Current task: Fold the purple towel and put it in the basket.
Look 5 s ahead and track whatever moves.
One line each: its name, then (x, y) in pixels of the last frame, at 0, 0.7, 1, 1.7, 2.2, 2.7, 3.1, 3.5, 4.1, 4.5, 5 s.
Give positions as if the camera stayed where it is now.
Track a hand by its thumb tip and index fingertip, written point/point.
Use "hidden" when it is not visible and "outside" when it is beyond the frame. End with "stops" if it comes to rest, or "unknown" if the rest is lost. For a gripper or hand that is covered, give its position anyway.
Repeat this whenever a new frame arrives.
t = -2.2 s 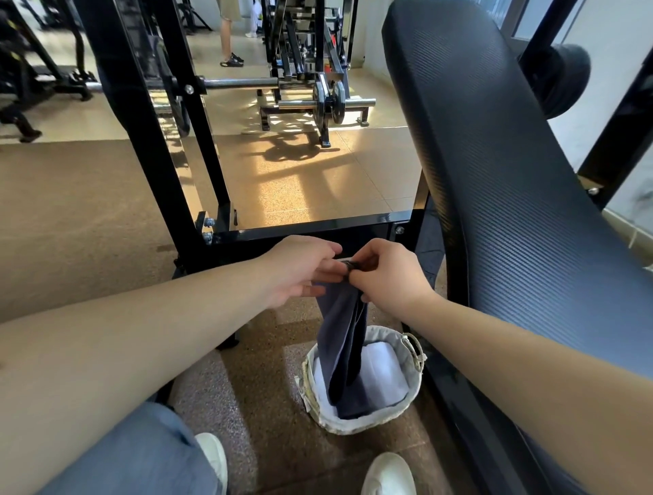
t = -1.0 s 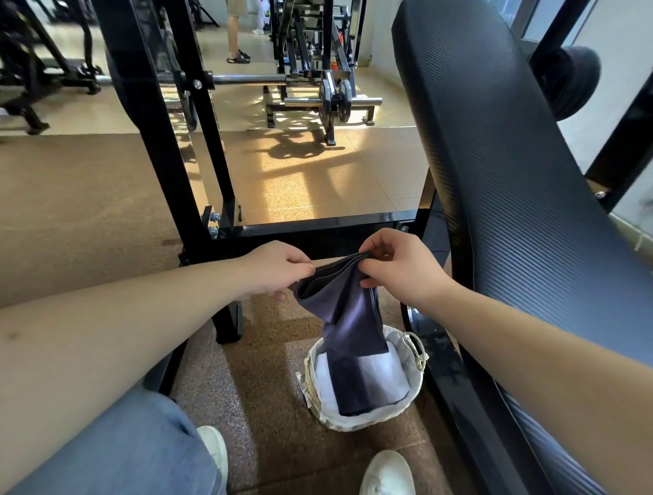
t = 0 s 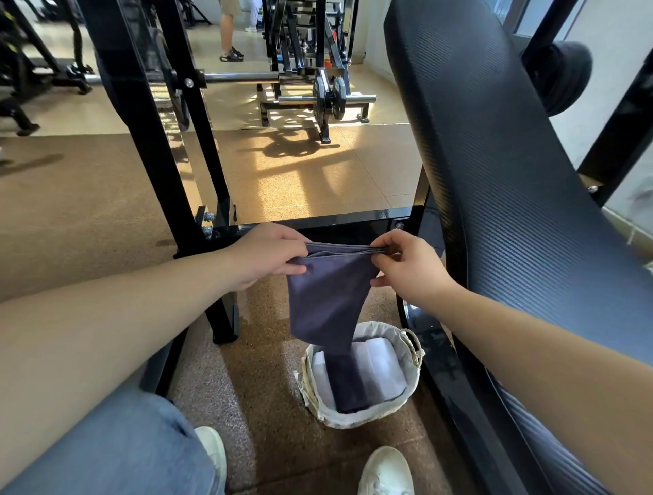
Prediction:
purple towel: (329, 294) (336, 287) (333, 293) (333, 293) (337, 281) (334, 278) (332, 279) (330, 277) (334, 271) (333, 268) (336, 256)
left hand: (306, 254)/(316, 246) (309, 256)/(307, 250) (295, 247)/(304, 250) (302, 264)/(321, 244) (306, 259)/(310, 266) (296, 234)/(304, 232) (310, 268)/(322, 229) (307, 276)/(323, 226) (307, 239)/(312, 221) (294, 238)/(315, 246) (309, 252)/(327, 233)
right hand: (377, 254)/(371, 248) (371, 257)/(370, 252) (378, 251)/(387, 240) (376, 267)/(360, 238) (380, 260)/(372, 255) (380, 241)/(382, 231) (365, 273)/(359, 235) (360, 282)/(362, 234) (372, 251)/(367, 233) (377, 244)/(377, 234) (361, 272)/(363, 230)

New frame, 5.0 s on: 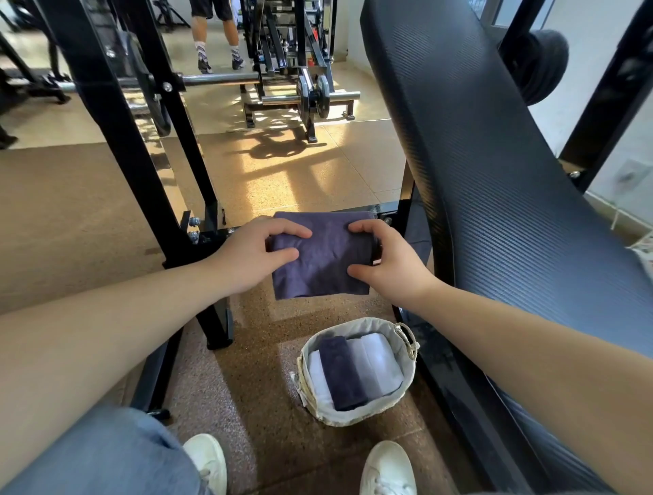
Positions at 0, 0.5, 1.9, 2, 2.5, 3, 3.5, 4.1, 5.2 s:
purple towel: (322, 254) (323, 259) (339, 247) (335, 249) (329, 259) (325, 278) (322, 319) (365, 350) (374, 359)
left hand: (296, 251)/(312, 231) (302, 272)/(304, 223) (314, 260)/(316, 232) (320, 254)/(315, 224) (320, 263)/(310, 216) (322, 260)/(307, 231) (316, 310)/(311, 280) (327, 379)/(340, 359) (336, 397)/(347, 377)
right hand: (349, 268)/(349, 227) (356, 272)/(346, 220) (357, 262)/(361, 242) (347, 267)/(350, 247) (345, 263)/(345, 229) (340, 293)/(330, 238) (333, 330)/(322, 282) (374, 363)/(363, 324) (372, 382)/(361, 349)

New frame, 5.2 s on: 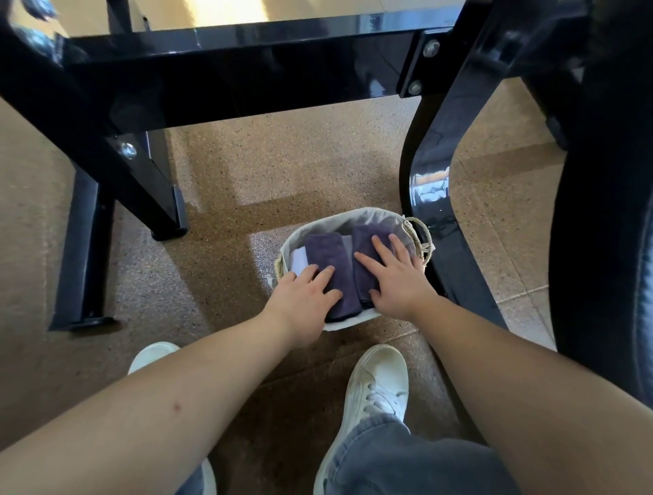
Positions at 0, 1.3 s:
left hand: (327, 310)/(341, 285) (342, 302)/(335, 282)

